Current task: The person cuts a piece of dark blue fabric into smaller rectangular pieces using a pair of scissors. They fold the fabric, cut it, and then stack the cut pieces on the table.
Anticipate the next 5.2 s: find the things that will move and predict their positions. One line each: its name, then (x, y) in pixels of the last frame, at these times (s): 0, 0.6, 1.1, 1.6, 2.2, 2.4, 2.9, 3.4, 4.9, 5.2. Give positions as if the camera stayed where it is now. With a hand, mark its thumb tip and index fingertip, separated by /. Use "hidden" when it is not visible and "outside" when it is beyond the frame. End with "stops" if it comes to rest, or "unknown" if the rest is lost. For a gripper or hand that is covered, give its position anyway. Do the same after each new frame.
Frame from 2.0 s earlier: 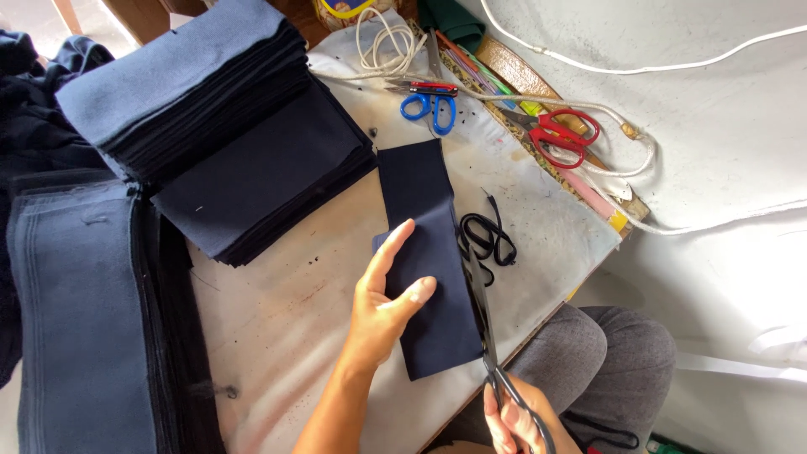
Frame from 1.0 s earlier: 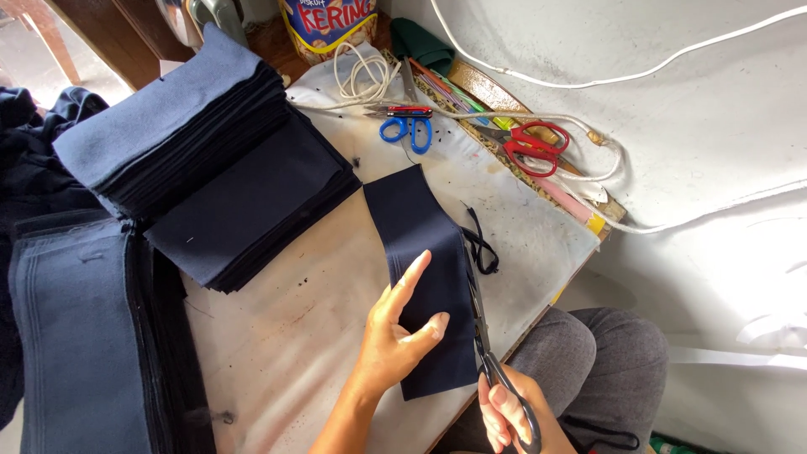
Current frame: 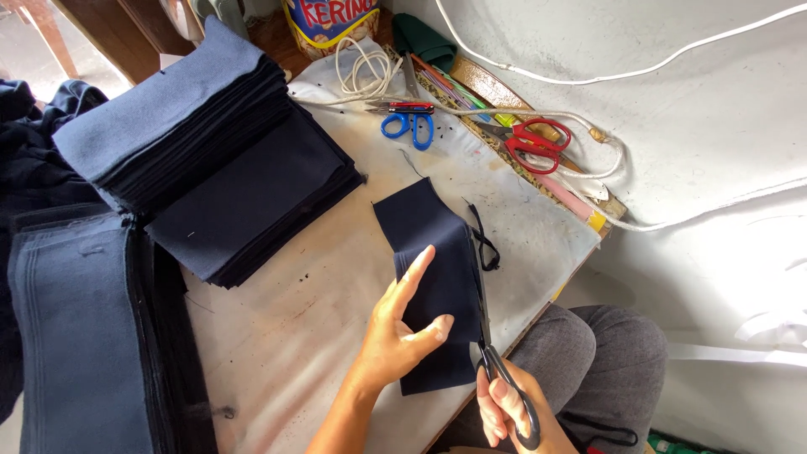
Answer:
dark blue fabric piece: (435, 282) (436, 281) (433, 284) (435, 287) (436, 288) (437, 288) (438, 288) (438, 294) (441, 299) (441, 300)
right hand: (493, 379)/(482, 399) (477, 375)/(481, 398) (485, 384)/(483, 408) (486, 388)/(482, 402) (493, 386)/(486, 410) (490, 383)/(480, 403) (477, 375)/(490, 405) (492, 387)/(483, 407) (483, 387)/(489, 407) (487, 392)/(489, 411)

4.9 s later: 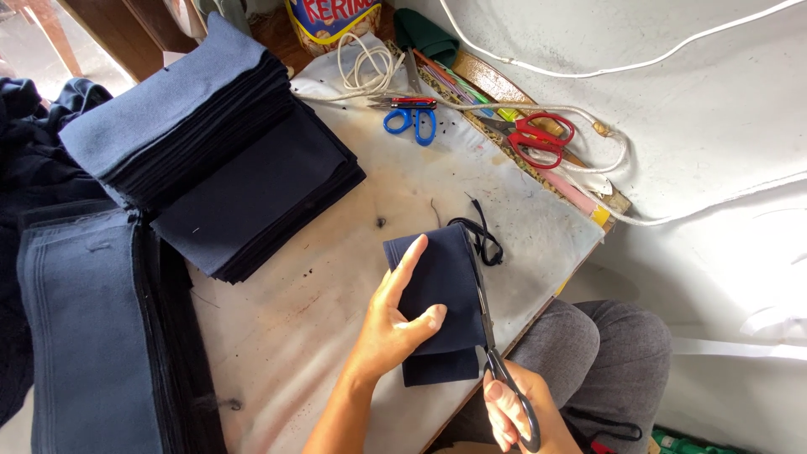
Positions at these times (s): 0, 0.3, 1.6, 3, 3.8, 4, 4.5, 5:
dark blue fabric piece: (443, 294) (443, 295) (432, 316) (444, 299) (443, 298) (445, 306) (448, 296) (448, 304)
left hand: (432, 311)/(424, 240) (429, 313)/(425, 241) (417, 291)/(418, 245) (444, 298)/(413, 241) (448, 300)/(416, 242) (441, 293)/(416, 244) (454, 310)/(428, 246) (438, 294)/(425, 252)
right hand: (485, 382)/(492, 402) (489, 386)/(491, 406) (498, 398)/(475, 405) (500, 392)/(497, 410) (468, 382)/(500, 399) (461, 383)/(487, 400) (491, 378)/(494, 405) (474, 376)/(497, 407)

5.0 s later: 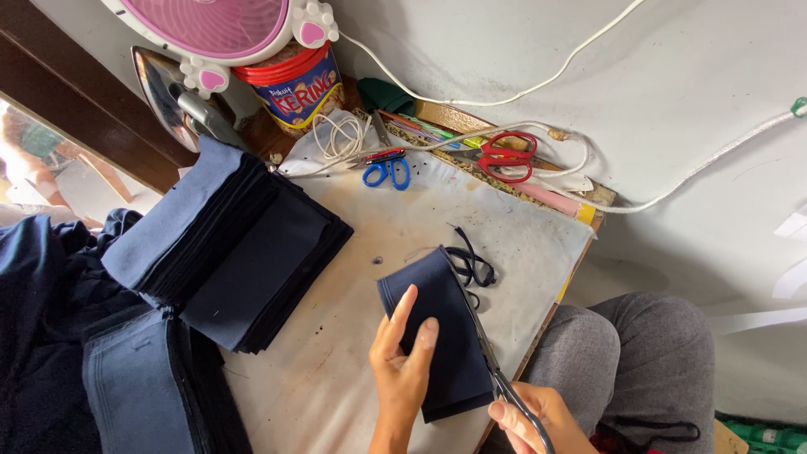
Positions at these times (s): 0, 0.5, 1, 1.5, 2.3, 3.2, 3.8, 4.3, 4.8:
large black tailor's scissors: (488, 356) (493, 355) (492, 356) (499, 355) (503, 332) (475, 209) stops
dark blue fabric piece: (444, 333) (443, 330) (443, 332) (448, 333) (441, 333) (450, 370) (407, 353) (390, 340) (394, 338)
thin dark fabric trimmings: (472, 265) (472, 265) (472, 265) (472, 265) (472, 265) (472, 265) (472, 265) (450, 296) (534, 315)
left hand: (432, 326)/(413, 289) (442, 341)/(419, 286) (439, 339)/(417, 286) (446, 346)/(429, 290) (434, 340)/(415, 285) (435, 363)/(458, 346) (359, 320)/(358, 290) (342, 314)/(321, 282) (347, 312)/(325, 280)
right hand: (487, 400)/(519, 427) (498, 404)/(508, 419) (488, 399)/(525, 423) (500, 395)/(519, 415) (509, 382)/(525, 402) (475, 255)/(469, 235) (741, 183)/(760, 176) (455, 304)/(448, 303) unknown

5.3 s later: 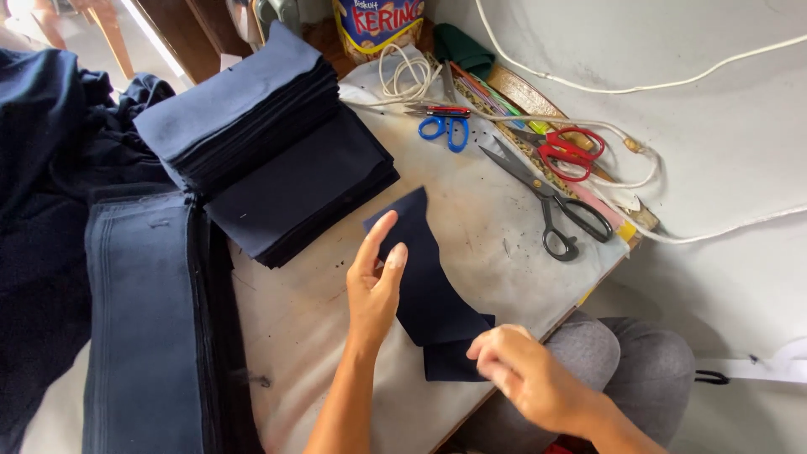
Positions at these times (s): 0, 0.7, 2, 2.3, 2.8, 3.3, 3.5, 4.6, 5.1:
dark blue fabric piece: (426, 290) (450, 309) (447, 315) (448, 317) (450, 318) (455, 321) (456, 321) (403, 264) (403, 266)
left hand: (399, 250)/(394, 215) (421, 254)/(432, 237) (430, 264)/(437, 246) (432, 282)/(442, 259) (441, 274)/(450, 261) (445, 282)/(457, 277) (453, 287)/(464, 282) (330, 249)/(330, 240) (331, 252)/(322, 246)
right hand: (486, 362)/(483, 373) (490, 280)/(485, 270) (455, 261)/(452, 264) (461, 257)/(463, 258) (478, 274)/(475, 273) (492, 278)/(492, 278) (495, 279)/(496, 280) (457, 280)/(478, 240) (464, 268)/(483, 257)

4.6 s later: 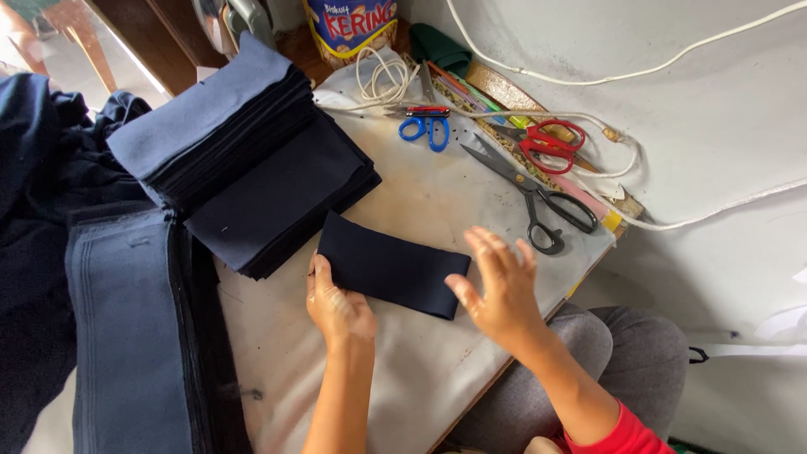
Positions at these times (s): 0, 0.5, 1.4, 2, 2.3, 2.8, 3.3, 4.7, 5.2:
large black tailor's scissors: (527, 184) (527, 184) (527, 184) (527, 184) (526, 201) (549, 230) (554, 250) (506, 315) (531, 270)
left hand: (315, 256)/(317, 247) (316, 260)/(308, 254) (459, 310)/(463, 292) (460, 291)/(451, 285) (458, 286)/(455, 277) (461, 285)/(459, 277) (458, 284)/(457, 276) (452, 294)/(455, 296) (450, 286)/(451, 280)
right hand: (444, 281)/(463, 239) (453, 267)/(472, 256) (471, 303)/(471, 285) (529, 228)/(540, 212) (537, 246)/(553, 224) (568, 279)/(579, 261) (559, 302)/(567, 299) (505, 385)/(540, 343) (522, 315)/(550, 313)

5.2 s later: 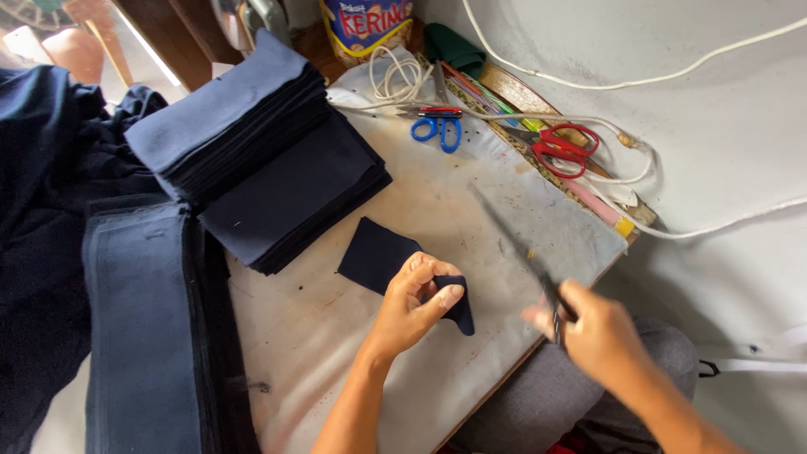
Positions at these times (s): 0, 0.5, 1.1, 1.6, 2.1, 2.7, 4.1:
large black tailor's scissors: (541, 275) (535, 189) stops
dark blue fabric piece: (392, 266) (393, 264) (341, 217) (295, 188) (309, 186) (287, 189) (287, 189)
long dark blue fabric strip: (143, 333) (143, 333) (143, 333) (143, 333) (143, 333) (143, 333) (147, 387)
left hand: (459, 289)/(460, 282) (456, 284)/(455, 277) (284, 268)/(263, 245) (271, 243)/(208, 225) (348, 237)/(340, 226) (381, 248)/(376, 233) (382, 241)/(376, 226)
right hand: (530, 321)/(558, 320) (474, 306)/(469, 280) (401, 146)/(398, 146) (355, 129)/(361, 129) (356, 142)/(368, 130) (215, 332)/(202, 329) (194, 260)/(184, 240)

